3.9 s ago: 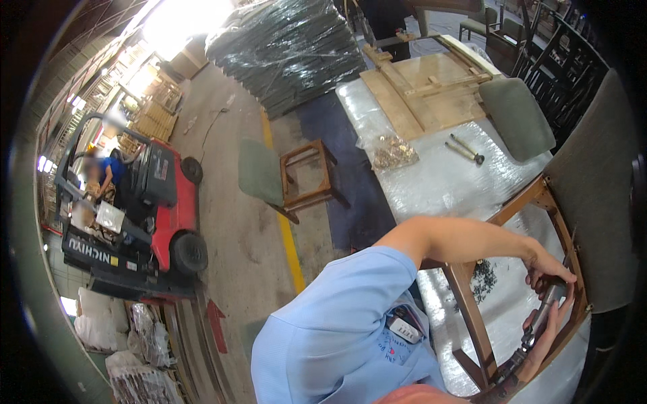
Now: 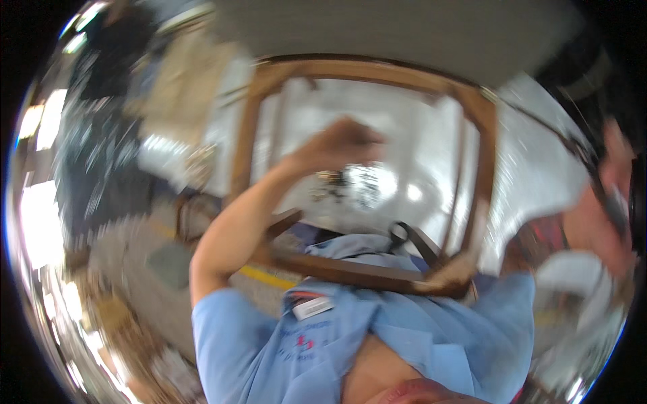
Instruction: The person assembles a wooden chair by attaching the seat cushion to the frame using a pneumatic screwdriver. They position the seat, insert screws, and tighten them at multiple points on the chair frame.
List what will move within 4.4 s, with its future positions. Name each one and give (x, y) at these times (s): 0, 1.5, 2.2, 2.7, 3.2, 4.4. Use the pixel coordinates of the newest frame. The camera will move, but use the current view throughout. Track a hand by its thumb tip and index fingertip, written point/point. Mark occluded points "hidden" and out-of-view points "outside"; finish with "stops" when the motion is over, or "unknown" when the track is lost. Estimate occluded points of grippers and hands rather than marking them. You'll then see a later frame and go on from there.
grey pneumatic screwdriver: (613, 202) (584, 142) (574, 120) (574, 98) (554, 67) (539, 204)
left hand: (380, 153)/(384, 147) (376, 171)/(373, 171) (376, 178)/(373, 176) (382, 169)/(377, 168) (394, 121)/(393, 122) (359, 69)/(363, 94)

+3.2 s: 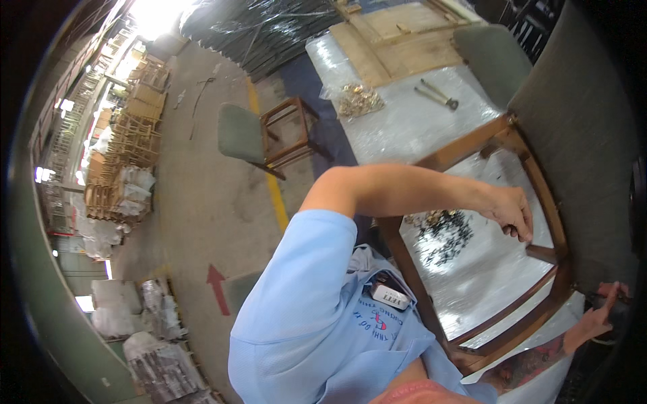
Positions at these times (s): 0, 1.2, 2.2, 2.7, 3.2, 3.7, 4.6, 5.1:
grey pneumatic screwdriver: (610, 311) (581, 338) (549, 328) (487, 117) (512, 138) (536, 153) (532, 143) (518, 132)
small black screw: hidden (559, 212) (529, 140) (470, 61) (458, 91) (455, 92) (451, 97) (438, 91)
left hand: (528, 240)/(526, 240) (561, 200)/(548, 213) (526, 122)/(528, 140) (464, 47)/(461, 65) (454, 80)/(446, 94) (451, 81)/(444, 94) (446, 87)/(439, 100) (433, 81)/(428, 94)
right hand: (610, 298)/(620, 284) (579, 330)/(592, 322) (517, 399)/outside (498, 191)/(548, 139) (538, 170)/(549, 129) (554, 174)/(564, 136) (598, 214)/(580, 118) (530, 143)/(533, 102)

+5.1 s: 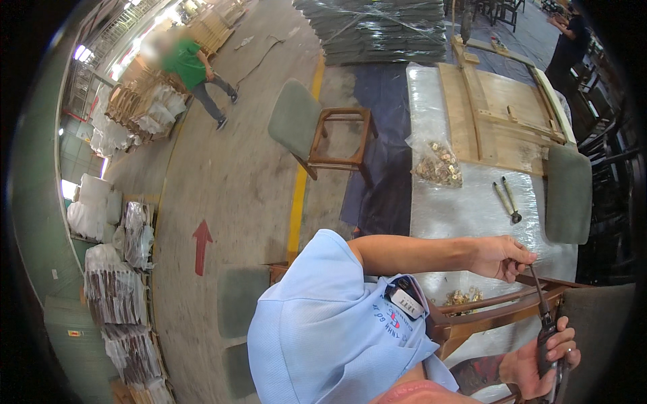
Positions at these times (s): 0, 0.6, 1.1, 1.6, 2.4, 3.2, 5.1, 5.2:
grey pneumatic screwdriver: (551, 362) (540, 354) (539, 351) (535, 359) (530, 377) (535, 384) outside outside
small black screw: (532, 266) (523, 264) (524, 267) (517, 266) (513, 267) (528, 273) (474, 396) (474, 396)
left hand: (535, 253)/(524, 261) (527, 254)/(517, 263) (528, 257)/(516, 265) (521, 256)/(509, 265) (516, 256)/(507, 263) (531, 262)/(521, 269) (513, 342)/(513, 342) (513, 342)/(513, 342)
right hand: (549, 376)/(573, 350) (541, 376)/(562, 357) (541, 380)/(558, 359) (535, 378)/(557, 362) (523, 377)/(542, 363) (522, 394)/(548, 376) outside outside

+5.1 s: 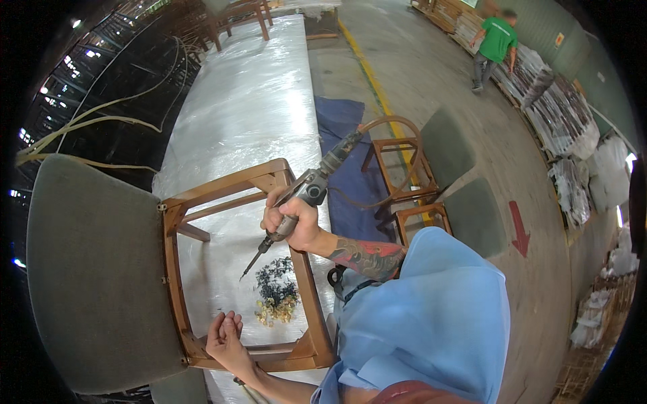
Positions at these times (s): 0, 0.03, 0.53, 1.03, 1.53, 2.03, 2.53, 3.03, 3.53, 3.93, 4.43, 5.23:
left hand: (221, 322)/(218, 314) (221, 321)/(218, 313) (234, 317)/(233, 316) (235, 317)/(234, 313) (246, 320)/(240, 317) (234, 319)/(230, 313) (244, 319)/(240, 319) (244, 318)/(241, 323) (250, 320)/(243, 323) (248, 321)/(243, 324) (232, 318)/(244, 327) (243, 320)/(242, 330)

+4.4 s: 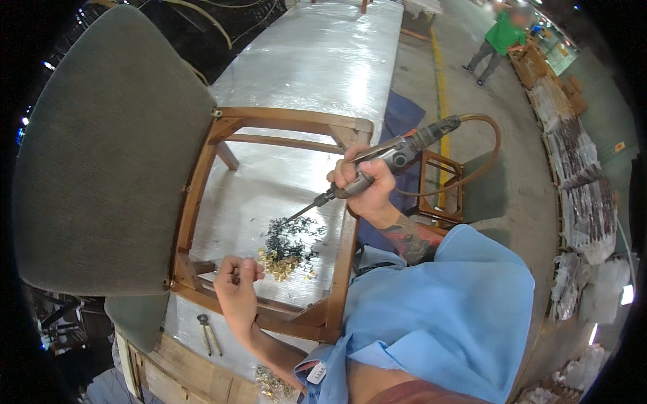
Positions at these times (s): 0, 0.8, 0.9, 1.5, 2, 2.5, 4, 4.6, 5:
grey pneumatic screwdriver: (387, 161) (387, 159) (387, 160) (387, 159) (387, 159) (365, 161) (162, 294) (126, 278) (109, 264)
small black screw: (286, 221) (286, 222) (286, 223) (288, 221) (288, 223) (278, 218) (158, 330) hidden hidden
left hand: (246, 257)/(253, 271) (257, 263)/(250, 274) (260, 266)/(251, 273) (263, 266)/(255, 272) (263, 267)/(256, 269) (273, 263)/(265, 269) (266, 247)/(266, 251) (298, 255)/(291, 263) (282, 252)/(270, 253)
right hand: (367, 165)/(348, 156) (365, 164)/(346, 155) (365, 164)/(346, 155) (364, 164)/(346, 155) (363, 165)/(345, 156) (363, 151)/(339, 142) (175, 300)/(147, 301) (140, 306)/(126, 289) (127, 303)/(117, 303)

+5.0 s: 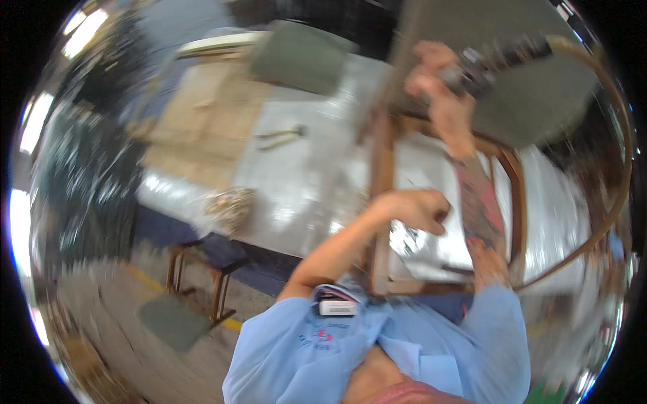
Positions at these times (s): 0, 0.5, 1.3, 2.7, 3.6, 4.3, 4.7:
grey pneumatic screwdriver: (467, 73) (528, 110) (553, 204) (519, 196) (558, 166) (529, 121) (522, 100)
left hand: (441, 235)/(434, 222) (426, 152)/(427, 149) (410, 145)/(414, 149) (441, 161)/(439, 175) (421, 204)/(416, 196) (422, 200)/(417, 197) (435, 206)/(425, 204)
right hand: (417, 74)/(415, 61) (518, 103)/(504, 72) (562, 205)/(552, 167) (570, 214)/(569, 181) (569, 149)/(564, 139) (519, 108)/(517, 101) (520, 99)/(516, 84)

